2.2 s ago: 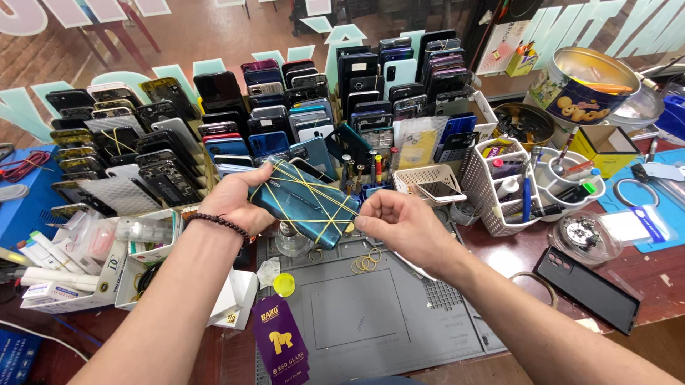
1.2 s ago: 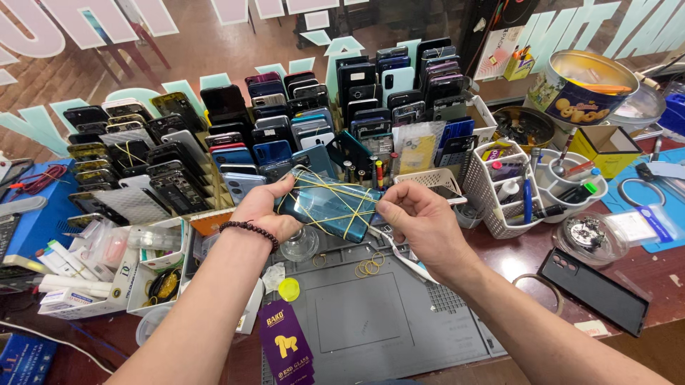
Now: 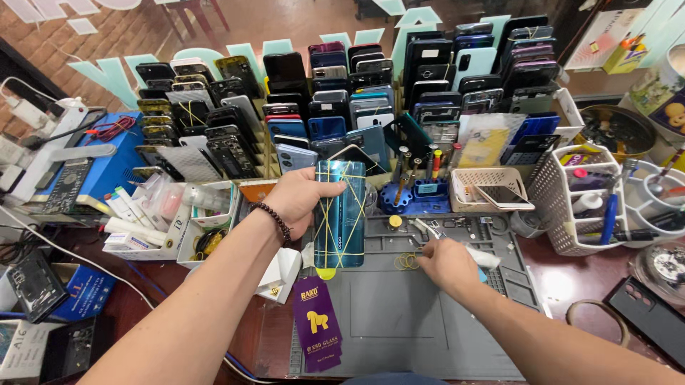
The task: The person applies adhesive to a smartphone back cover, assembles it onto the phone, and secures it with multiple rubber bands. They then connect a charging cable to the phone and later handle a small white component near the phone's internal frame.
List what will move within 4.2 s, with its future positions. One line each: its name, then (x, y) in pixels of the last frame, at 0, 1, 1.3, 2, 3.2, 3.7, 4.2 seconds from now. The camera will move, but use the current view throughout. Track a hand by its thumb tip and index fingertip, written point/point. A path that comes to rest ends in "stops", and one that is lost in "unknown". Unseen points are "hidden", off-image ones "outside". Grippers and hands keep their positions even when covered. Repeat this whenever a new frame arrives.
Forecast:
teal smartphone: (340, 214) (375, 209) (386, 211) (365, 172) (370, 168) (373, 166) (376, 164)
yellow rubber band: (413, 260) (390, 139) (395, 142) (384, 146) hidden hidden hidden
left hand: (343, 186)/(347, 181) (382, 157)/(387, 146) (389, 156)/(398, 145) (336, 113)/(346, 119) (294, 85)/(318, 110) (303, 68)/(314, 112) (335, 110)/(344, 112)
right hand: (418, 260)/(424, 255) (400, 140)/(398, 146) (407, 143)/(403, 146) (425, 186)/(432, 189) (441, 177)/(422, 166) (443, 174)/(427, 162) (443, 164)/(422, 156)

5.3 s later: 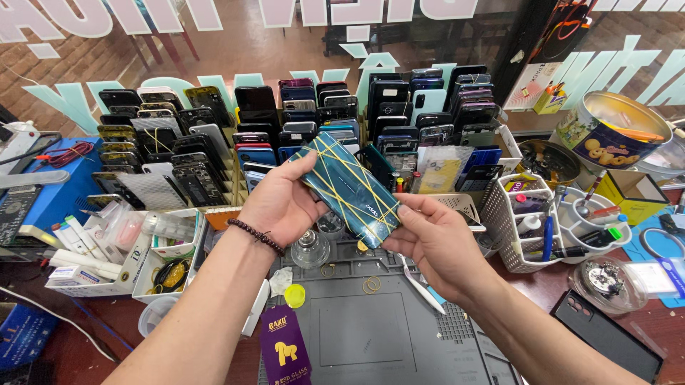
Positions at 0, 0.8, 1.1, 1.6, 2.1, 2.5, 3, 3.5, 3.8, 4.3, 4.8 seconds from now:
teal smartphone: (348, 190) (341, 203) (340, 194) (338, 189) (335, 188) (331, 187) (308, 197) (275, 243) (280, 236) (319, 228) (308, 238)
left hand: (310, 147)/(329, 145) (312, 144)/(344, 162) (317, 135)/(341, 149) (318, 132)/(341, 144) (313, 129)/(342, 139) (306, 131)/(331, 156) (278, 162)/(295, 175) outside outside outside outside
right hand: (407, 208)/(391, 200) (353, 213)/(351, 180) (358, 206)/(354, 175) (355, 204)/(351, 170) (351, 201)/(347, 170) (344, 206)/(342, 173) (294, 217)/(299, 212) (286, 220)/(257, 235) (288, 212)/(256, 223) (336, 208)/(294, 217) (317, 214)/(288, 231)

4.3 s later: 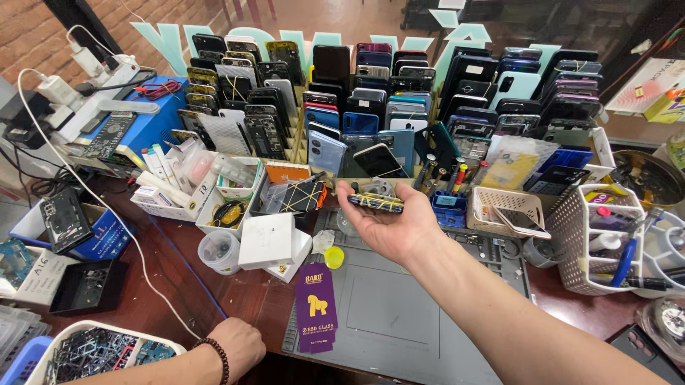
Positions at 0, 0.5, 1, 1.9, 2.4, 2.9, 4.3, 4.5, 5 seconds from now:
teal smartphone: (376, 202) (365, 209) (294, 171) (220, 181) (268, 101) (265, 99) (249, 109) (252, 107) (244, 135)
black multi-head charging cable: hidden hidden (179, 251) (235, 244) (211, 218) (224, 229) (218, 248) (229, 247) (239, 248)
left hand: (244, 359)/(245, 358) outside (199, 220)/(204, 231) (171, 161)/(229, 175) (188, 155)/(212, 154) (223, 158)/(234, 164) (231, 164)/(248, 180) (239, 164)/(252, 176) (222, 148)/(244, 163)
right hand: (397, 185)/(353, 186) (378, 187)/(346, 198) (295, 148)/(266, 166) (205, 172)/(203, 190) (269, 66)/(246, 100) (269, 63)/(246, 81) (248, 80)/(222, 106) (243, 81)/(226, 104) (244, 108)/(216, 147)

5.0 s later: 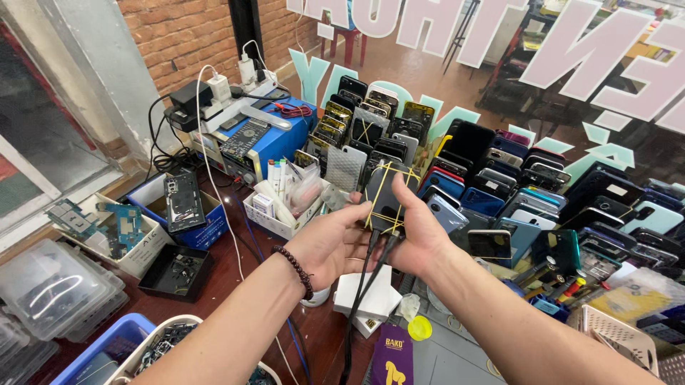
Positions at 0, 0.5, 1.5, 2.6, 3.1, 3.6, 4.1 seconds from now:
teal smartphone: (390, 198) (358, 188) (353, 199) (353, 195) (368, 193) (339, 202) (322, 207)
black multi-head charging cable: (355, 305) (350, 312) (350, 318) (367, 316) (389, 302) (394, 305) (391, 295)
left hand: (369, 204)/(380, 222) (344, 213)/(351, 216) (343, 219)/(350, 222) (365, 227)/(352, 233) (357, 215)/(356, 221) (321, 194)/(327, 198) (307, 202)/(309, 199)
right hand: (399, 174)/(356, 198) (380, 185)/(358, 201) (377, 202)/(365, 212) (353, 206)/(347, 218) (389, 189)/(355, 203) (370, 193)/(330, 217) (351, 209)/(344, 216)

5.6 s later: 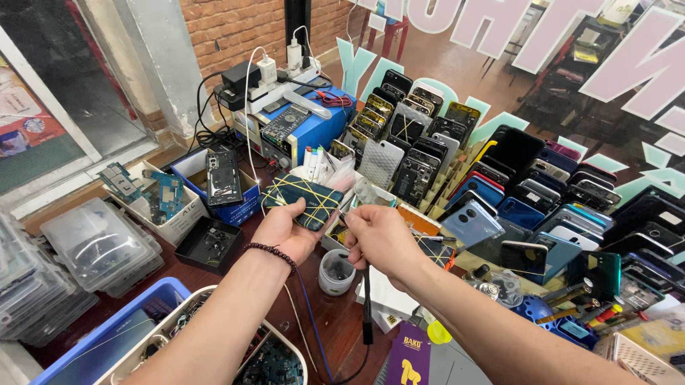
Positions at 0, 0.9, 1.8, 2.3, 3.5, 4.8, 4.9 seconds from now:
teal smartphone: (302, 201) (314, 201) (316, 208) (317, 209) (317, 224) (388, 222) (388, 224)
black multi-head charging cable: (367, 294) (368, 300) (375, 301) (374, 302) (370, 311) (289, 295) (289, 295)
left hand: (301, 195)/(314, 184) (316, 204)/(325, 191) (322, 204)/(333, 196) (319, 204)/(333, 201) (315, 213)/(328, 211) (383, 248)/(368, 209) (381, 246)/(366, 207)
right hand: (349, 216)/(344, 233) (351, 223)/(351, 238) (351, 224)/(353, 231) (352, 224)/(353, 231) (361, 237)/(354, 242) (472, 362)/(464, 365) (486, 366)/(478, 369)

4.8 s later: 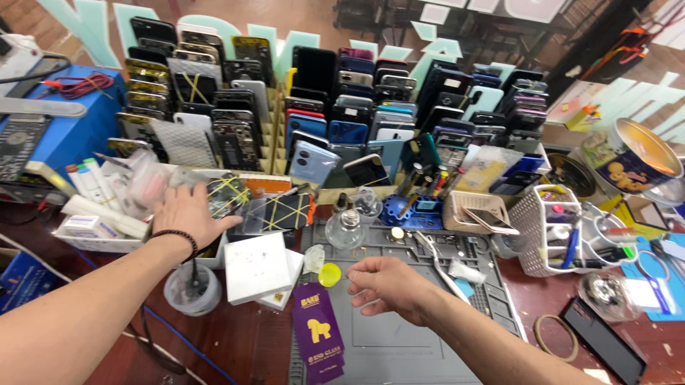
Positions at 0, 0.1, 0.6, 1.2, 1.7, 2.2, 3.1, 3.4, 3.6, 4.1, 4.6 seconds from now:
teal smartphone: (222, 196) (223, 198) (224, 219) hidden hidden hidden hidden hidden hidden hidden hidden
left hand: (239, 221)/(202, 191) (236, 221)/(198, 190) (309, 181)/(298, 176) (556, 215)/(561, 221) (627, 207)/(628, 223) outside outside outside outside/(665, 254) (682, 293)/(650, 272) outside/(649, 273)
right hand: (351, 276)/(349, 280) (362, 271)/(360, 276) (477, 250)/(460, 258) (600, 197)/(550, 207) (684, 210)/(646, 221) outside outside outside outside outside outside

